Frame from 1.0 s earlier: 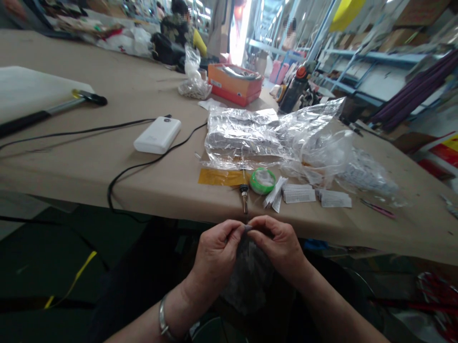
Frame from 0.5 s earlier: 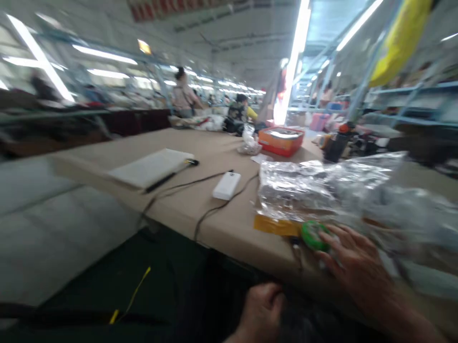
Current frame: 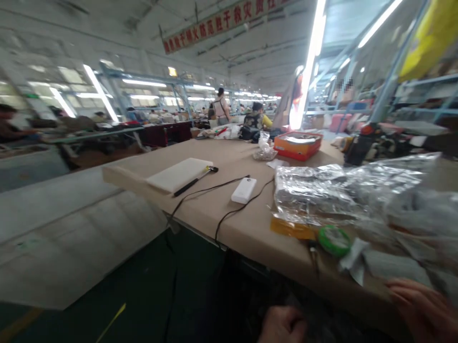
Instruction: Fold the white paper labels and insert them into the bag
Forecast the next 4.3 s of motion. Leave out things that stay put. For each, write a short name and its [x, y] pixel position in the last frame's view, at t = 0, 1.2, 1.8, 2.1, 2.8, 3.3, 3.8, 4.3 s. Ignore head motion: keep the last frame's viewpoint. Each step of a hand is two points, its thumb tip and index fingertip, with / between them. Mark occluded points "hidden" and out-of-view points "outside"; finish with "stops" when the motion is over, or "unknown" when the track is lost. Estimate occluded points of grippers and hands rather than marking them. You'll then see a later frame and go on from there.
white paper label: hidden [368, 304] [352, 325] [359, 329] [361, 335] [355, 339] outside [349, 341]
white paper label: hidden hidden [383, 279] [403, 301] hidden hidden hidden hidden
white paper label: hidden hidden hidden hidden hidden outside [379, 335] hidden
left hand: [300, 324]/[312, 329] [367, 295]/[372, 304] [364, 313]/[365, 316] [369, 315]/[373, 319] [378, 321]/[374, 321] [366, 322]/[366, 324] [373, 323]/[377, 329] [362, 325]/[363, 323]

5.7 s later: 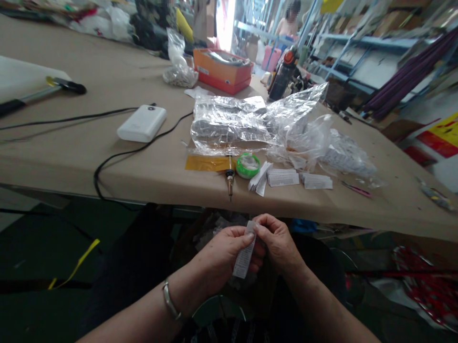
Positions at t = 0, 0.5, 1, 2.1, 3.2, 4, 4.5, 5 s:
white paper label: [245, 250] [240, 250] [238, 250] [229, 223] [229, 207] hidden hidden hidden
white paper label: hidden hidden hidden hidden hidden [261, 183] [254, 219] [250, 236]
left hand: [258, 233]/[262, 241] [254, 237]/[254, 242] [251, 236]/[253, 242] [240, 222]/[240, 233] [227, 205]/[231, 208] [222, 213]/[224, 207] [255, 211]/[256, 216] [260, 218]/[259, 219]
right hand: [254, 226]/[257, 231] [250, 233]/[246, 217] [249, 234]/[244, 219] [234, 217]/[236, 221] [234, 203]/[233, 207] [261, 200]/[259, 190] [262, 233]/[254, 230] [273, 201]/[277, 185]

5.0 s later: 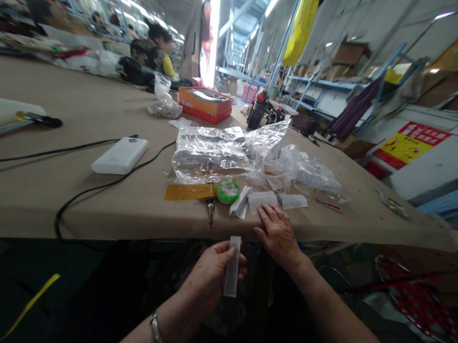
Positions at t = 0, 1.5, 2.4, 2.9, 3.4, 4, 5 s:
white paper label: [233, 267] [235, 271] [228, 276] [229, 272] [229, 273] [231, 286] [224, 280]
white paper label: hidden [293, 200] [233, 270] hidden hidden hidden hidden
left hand: [242, 246]/[242, 246] [244, 250]/[245, 253] [242, 250]/[241, 253] [241, 250]/[241, 254] [239, 251]/[242, 254] [243, 266]/[246, 273] [235, 258]/[239, 265]
right hand: [255, 226]/[258, 209] [281, 222]/[291, 204] [240, 279]/[232, 280] [237, 279]/[228, 279] [239, 280]/[238, 263] [238, 258]/[240, 261] [235, 253]/[235, 253]

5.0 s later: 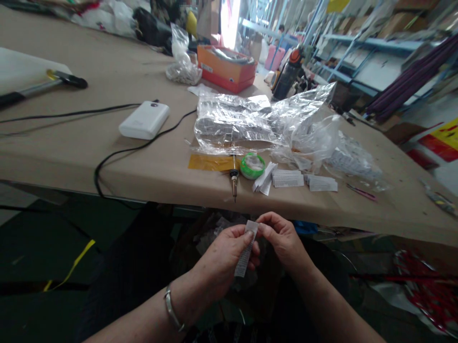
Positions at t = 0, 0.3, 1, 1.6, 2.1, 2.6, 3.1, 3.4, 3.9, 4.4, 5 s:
white paper label: [246, 249] [241, 244] [234, 211] [234, 208] [235, 216] hidden hidden hidden hidden hidden hidden
white paper label: hidden hidden hidden hidden hidden [267, 192] [265, 220] [259, 230] [261, 240] [261, 237] [258, 239]
white paper label: hidden hidden hidden hidden hidden hidden hidden [288, 177] [271, 222] hidden hidden
left hand: [258, 231]/[261, 237] [253, 229]/[255, 238] [233, 209]/[237, 213] [233, 205]/[236, 210] [232, 212]/[235, 215] [241, 222]/[244, 228] [272, 213]/[271, 215] [267, 219]/[268, 220] [272, 223]/[275, 222] [273, 221]/[273, 225] [266, 224]/[267, 227]
right hand: [258, 226]/[257, 226] [250, 221]/[251, 226] [237, 208]/[237, 211] [238, 204]/[238, 208] [249, 211]/[247, 210] [271, 203]/[266, 201] [272, 233]/[268, 223] [276, 202]/[281, 184] [278, 235]/[271, 235] [268, 248]/[261, 248] [301, 204]/[317, 185]

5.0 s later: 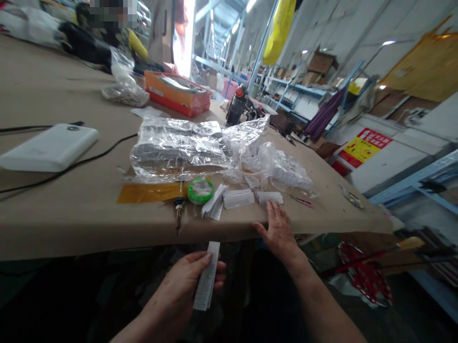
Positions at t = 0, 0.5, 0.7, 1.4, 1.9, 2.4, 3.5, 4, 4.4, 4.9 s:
white paper label: [207, 276] [209, 277] [202, 278] [200, 267] [203, 288] [197, 295] [190, 300] [189, 297] [190, 301] [185, 298]
white paper label: [270, 197] [254, 229] [204, 273] hidden hidden hidden hidden hidden hidden hidden
left hand: [217, 255]/[217, 258] [218, 256]/[220, 259] [217, 257]/[218, 259] [209, 253]/[209, 260] [214, 262]/[219, 271] [213, 274]/[213, 282] [208, 275]/[209, 282] [207, 273]/[208, 282] [207, 275]/[209, 285] [204, 272]/[205, 277]
right hand: [252, 224]/[264, 203] [257, 243]/[252, 242] [214, 291]/[205, 294] [202, 296]/[194, 295] [210, 258]/[214, 261] [206, 267]/[206, 260] [201, 267]/[201, 264] [202, 270]/[196, 254] [200, 270]/[193, 254] [200, 268]/[198, 243]

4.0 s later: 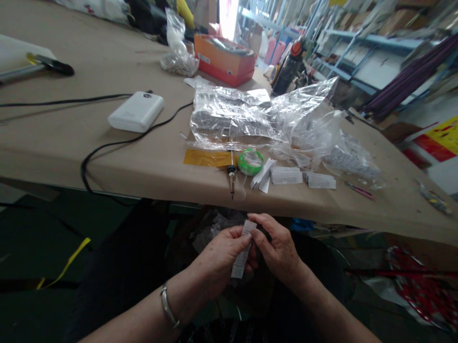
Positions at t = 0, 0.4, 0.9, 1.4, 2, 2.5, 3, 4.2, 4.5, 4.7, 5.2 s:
white paper label: [243, 250] [244, 252] [240, 249] [237, 247] [243, 227] [244, 227] [243, 228] [233, 217] [231, 211] [231, 208] [231, 205]
left hand: [259, 235]/[258, 242] [258, 236]/[259, 245] [257, 233]/[255, 238] [253, 231]/[251, 237] [252, 229]/[251, 241] [252, 228]/[251, 242] [252, 230]/[251, 242] [234, 217]/[238, 218] [229, 209]/[234, 212] [228, 207]/[233, 210] [228, 203]/[232, 206]
right hand: [254, 231]/[247, 217] [253, 230]/[244, 216] [252, 229]/[249, 208] [251, 226]/[248, 226] [249, 225]/[250, 225] [249, 224]/[251, 228] [249, 224]/[250, 228] [238, 214]/[238, 218] [236, 207]/[235, 212] [236, 205]/[235, 209] [236, 202]/[236, 206]

